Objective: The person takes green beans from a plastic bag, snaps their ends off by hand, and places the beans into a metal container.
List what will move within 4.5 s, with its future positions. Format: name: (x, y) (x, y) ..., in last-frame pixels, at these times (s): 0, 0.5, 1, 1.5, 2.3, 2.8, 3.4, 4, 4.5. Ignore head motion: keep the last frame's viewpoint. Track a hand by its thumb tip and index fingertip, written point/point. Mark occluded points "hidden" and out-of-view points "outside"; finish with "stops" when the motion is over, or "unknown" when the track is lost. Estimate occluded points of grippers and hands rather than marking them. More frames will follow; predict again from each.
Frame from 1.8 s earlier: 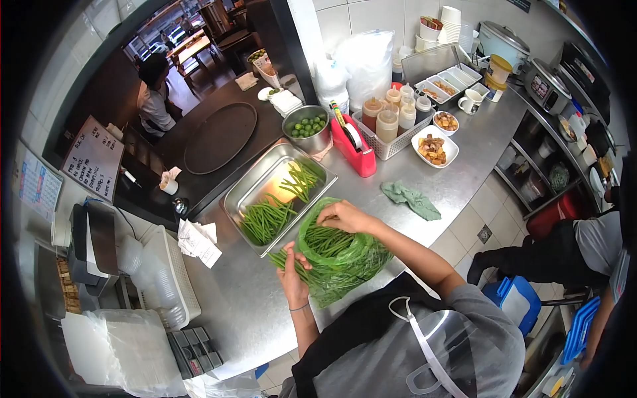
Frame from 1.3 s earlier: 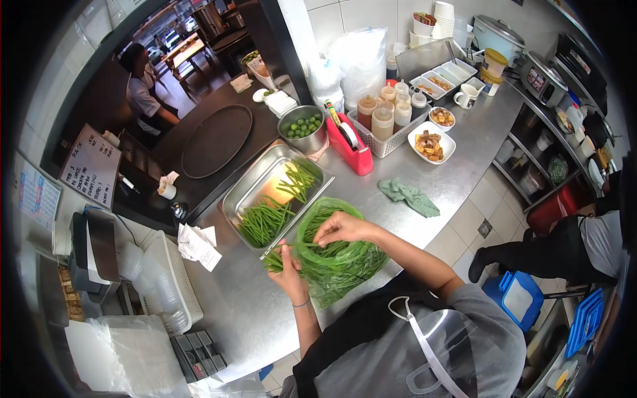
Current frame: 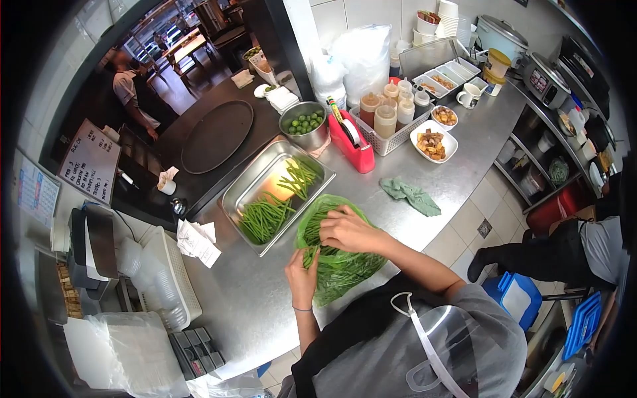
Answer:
bunch of green beans: (310, 257) (282, 266) (287, 267) (307, 254) (293, 258) (278, 260) (287, 263) (285, 263) (294, 254)
left hand: (315, 248)/(310, 249) (280, 250)/(287, 248) (290, 253)/(290, 249) (321, 242)/(318, 238) (306, 242)/(307, 244) (283, 243)/(284, 240) (277, 247)/(284, 248) (290, 248)/(289, 248) (303, 239)/(307, 238)
right hand: (329, 241)/(328, 238) (325, 243)/(324, 242) (367, 234)/(360, 235) (324, 238)/(318, 232) (319, 230)/(319, 229) (319, 235)/(319, 231) (312, 282)/(312, 275) (346, 214)/(343, 210) (318, 249)/(320, 241)

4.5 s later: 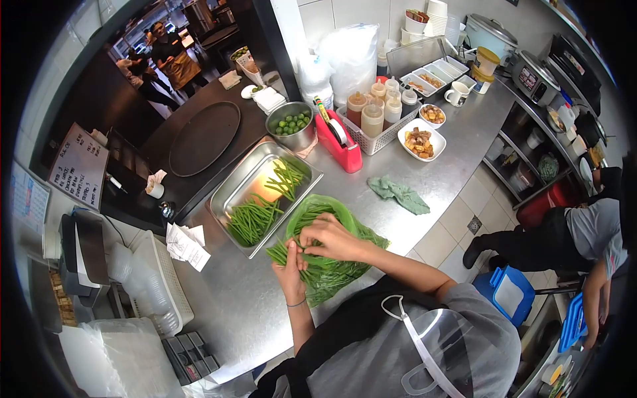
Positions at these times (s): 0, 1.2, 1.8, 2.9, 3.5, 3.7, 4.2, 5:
bunch of green beans: (283, 256) (277, 259) (292, 257) (292, 179) hidden hidden hidden hidden
bunch of green beans: hidden hidden hidden hidden hidden hidden (279, 253) (296, 249)
left hand: (291, 241)/(295, 239) (275, 249)/(284, 246) (304, 249)/(309, 251) (271, 186)/(263, 176) (304, 248)/(296, 238) (303, 250)/(297, 239) (280, 248)/(282, 242) (285, 249)/(290, 241)
right hand: (307, 250)/(308, 243) (319, 240)/(317, 236) (315, 242)/(318, 239) (337, 215)/(329, 209) (325, 222)/(323, 221) (328, 225)/(327, 224) (306, 252)/(303, 245) (313, 237)/(309, 239)

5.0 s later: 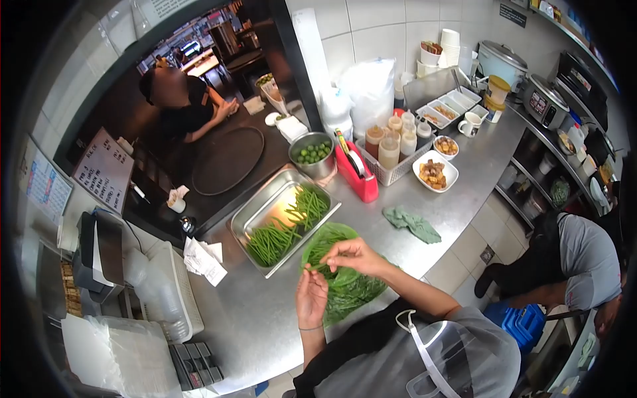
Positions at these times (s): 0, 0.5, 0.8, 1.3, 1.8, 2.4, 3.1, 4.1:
bunch of green beans: (313, 270) (318, 270) (325, 270) (321, 297) (299, 291) (297, 284) (310, 279) (290, 268)
left hand: (302, 270)/(307, 263) (319, 271)/(328, 269) (326, 271)/(328, 268) (319, 301)/(325, 296) (306, 290)/(303, 288) (306, 279)/(301, 274) (319, 273)/(315, 266) (297, 261)/(301, 256)
right hand: (330, 260)/(326, 261) (328, 260)/(316, 255) (336, 262)/(334, 258) (333, 292)/(334, 292) (324, 255)/(322, 253) (341, 258)/(337, 256) (340, 264)/(339, 259) (331, 256)/(330, 257)

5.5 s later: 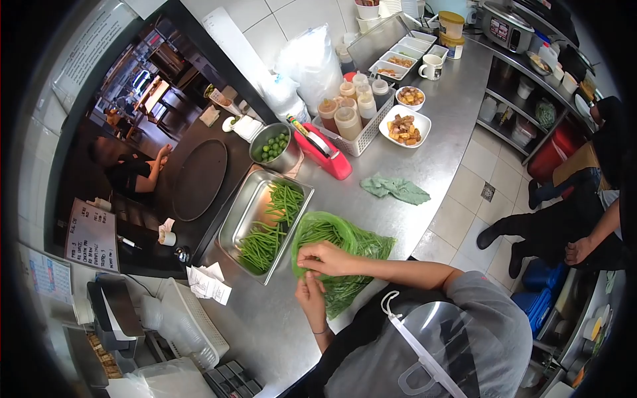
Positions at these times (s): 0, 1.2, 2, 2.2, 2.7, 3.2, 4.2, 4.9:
bunch of green beans: (307, 276) (285, 283) (299, 285) (307, 281) (281, 292) (280, 287) (284, 301) (280, 285)
left hand: (312, 271)/(321, 274) (287, 272)/(289, 267) (304, 276)/(304, 275) (314, 274)/(318, 275) (277, 281)/(285, 276) (275, 281)/(284, 275) (271, 288)/(275, 281) (289, 277)/(288, 267)
right hand: (303, 264)/(306, 264) (305, 274)/(303, 269) (310, 264)/(313, 259) (303, 270)/(309, 272) (335, 247)/(332, 244) (311, 268)/(309, 264) (316, 240)/(310, 236) (322, 248)/(319, 248)

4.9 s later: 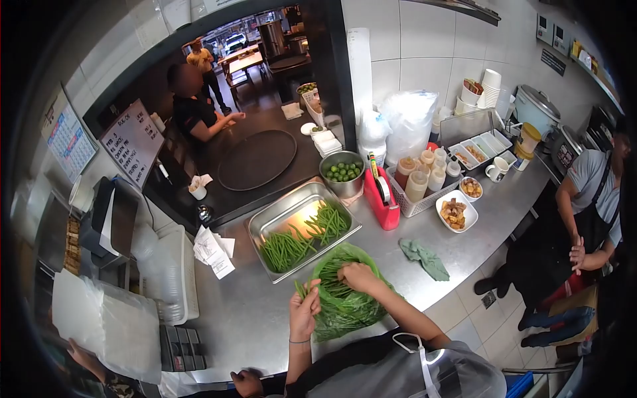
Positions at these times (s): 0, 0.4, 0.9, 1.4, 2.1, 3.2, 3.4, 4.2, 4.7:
bunch of green beans: (302, 291) (322, 279) (327, 287) (329, 286) (317, 280) (289, 280) (308, 281) (288, 295) (314, 226)
left hand: (315, 287)/(318, 279) (334, 275)/(333, 268) (339, 281)/(342, 283) (339, 285)/(337, 290) (328, 277)/(325, 278) (284, 273)/(291, 267) (309, 275)/(317, 276) (285, 285)/(302, 292) (305, 217)/(309, 219)
right hand: (345, 278)/(342, 277) (338, 269)/(337, 264) (339, 271)/(338, 273) (346, 277)/(347, 274) (336, 280)/(333, 271) (354, 270)/(358, 266) (330, 299)/(332, 294) (372, 244)/(370, 247) (333, 280)/(338, 278)

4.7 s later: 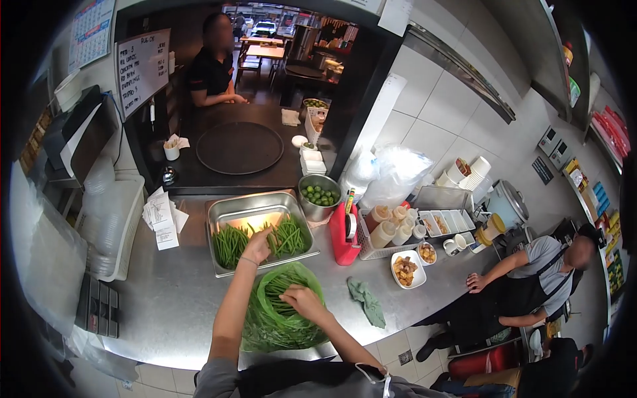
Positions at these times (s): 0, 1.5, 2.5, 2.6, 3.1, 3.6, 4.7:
bunch of green beans: hidden (285, 293) (263, 291) (260, 289) (274, 290) (267, 289) (271, 297)
left hand: (271, 224)/(273, 227) (288, 295)/(289, 289) (271, 285)/(268, 288) (265, 284)/(264, 285) (276, 288)/(276, 284) (261, 285)/(265, 279) (282, 295)/(282, 295)
right hand: (282, 295)/(286, 294) (299, 298)/(297, 291) (297, 297)/(295, 294) (298, 300)/(294, 294) (295, 291)/(292, 290) (303, 292)/(298, 294) (285, 300)/(289, 295)

